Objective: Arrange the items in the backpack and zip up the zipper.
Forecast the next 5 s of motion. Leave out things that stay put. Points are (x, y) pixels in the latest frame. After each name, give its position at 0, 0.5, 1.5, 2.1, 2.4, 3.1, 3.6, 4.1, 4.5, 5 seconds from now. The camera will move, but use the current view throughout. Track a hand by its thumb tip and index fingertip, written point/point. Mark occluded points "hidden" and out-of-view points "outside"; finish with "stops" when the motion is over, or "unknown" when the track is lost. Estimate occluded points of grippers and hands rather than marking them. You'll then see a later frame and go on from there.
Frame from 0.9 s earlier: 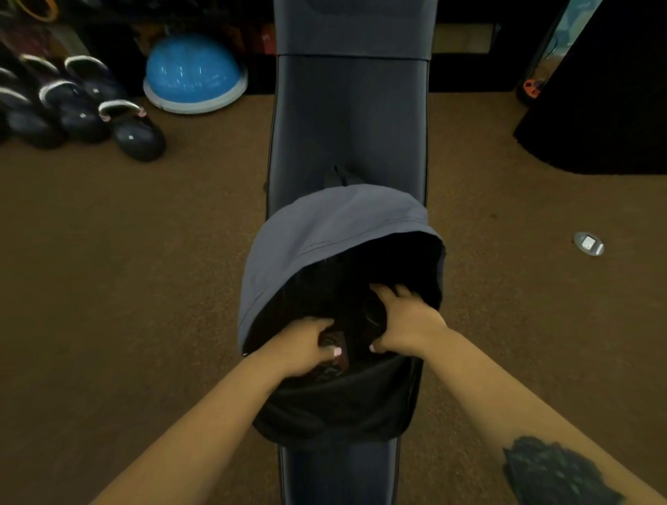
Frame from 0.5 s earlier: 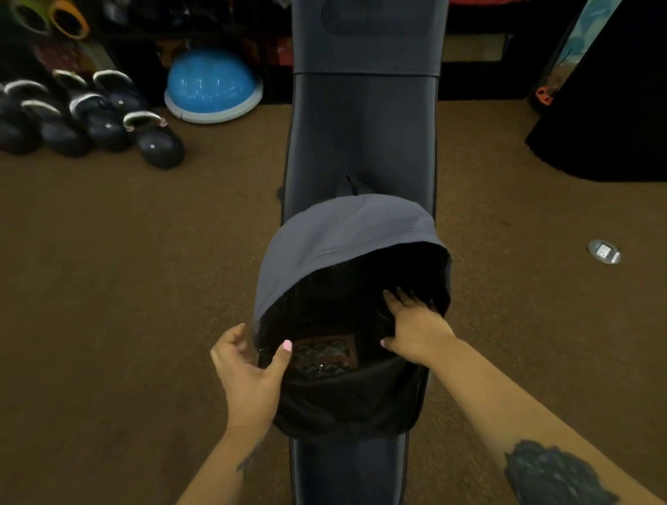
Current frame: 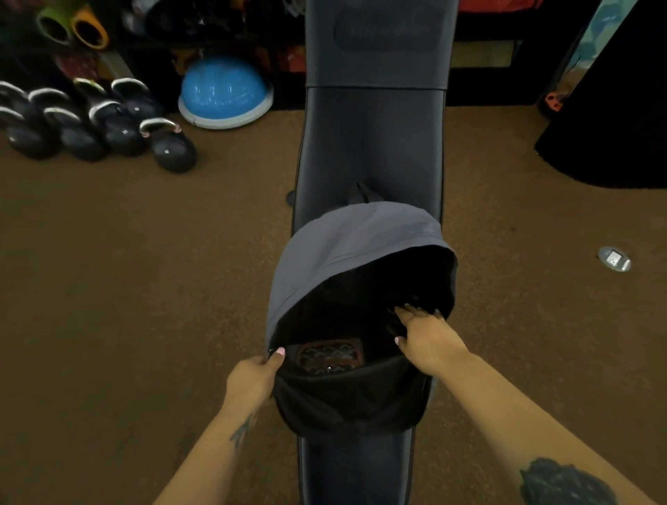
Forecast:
gray-blue JanSport backpack: (361, 318) (361, 323) (359, 308) (366, 309) (358, 306) (363, 299) (364, 298) (367, 300) stops
left hand: (283, 348)/(282, 367) (290, 360)/(289, 368) (261, 355)/(263, 352) (292, 309)/(289, 318) (295, 310)/(286, 300) (270, 326)/(278, 328) (260, 329)/(262, 317) (264, 339)/(262, 325) (274, 349)/(274, 354) (277, 343)/(271, 350)
right hand: (396, 333)/(397, 299) (409, 329)/(406, 297) (433, 330)/(430, 328) (427, 272)/(443, 260) (284, 298)/(299, 274) (305, 333)/(292, 324) (279, 333)/(265, 323) (276, 334)/(275, 329) (271, 331)/(275, 323) (293, 324)/(297, 291)

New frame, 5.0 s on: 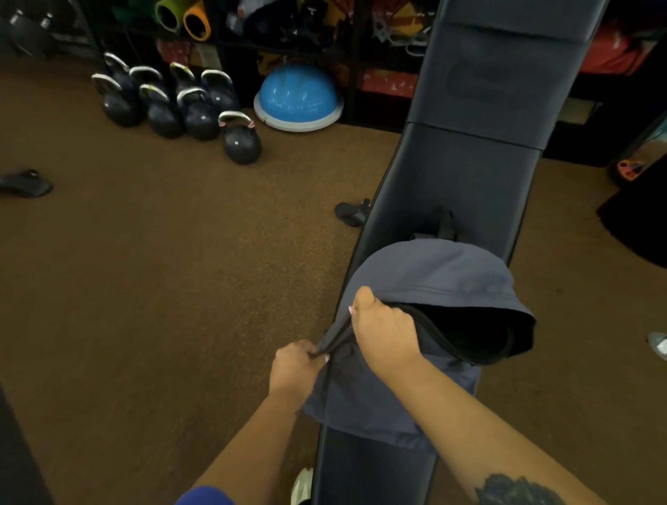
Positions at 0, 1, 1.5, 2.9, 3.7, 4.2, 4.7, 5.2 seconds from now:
gray-blue JanSport backpack: (424, 338) (426, 337) (420, 334) (435, 329) (434, 330) (433, 334) (424, 335) (418, 336)
left hand: (326, 354)/(318, 360) (369, 283)/(366, 289) (357, 279)/(351, 286) (481, 272)/(476, 271) (483, 258)/(476, 255) (518, 285)/(511, 279) (512, 280)/(502, 274) (515, 283)/(504, 277)
right hand: (352, 342)/(368, 313) (389, 273)/(397, 281) (448, 260)/(454, 274) (501, 273)/(504, 282) (519, 300)/(523, 307) (523, 307)/(532, 317) (504, 364)/(506, 364) (499, 372)/(494, 379)

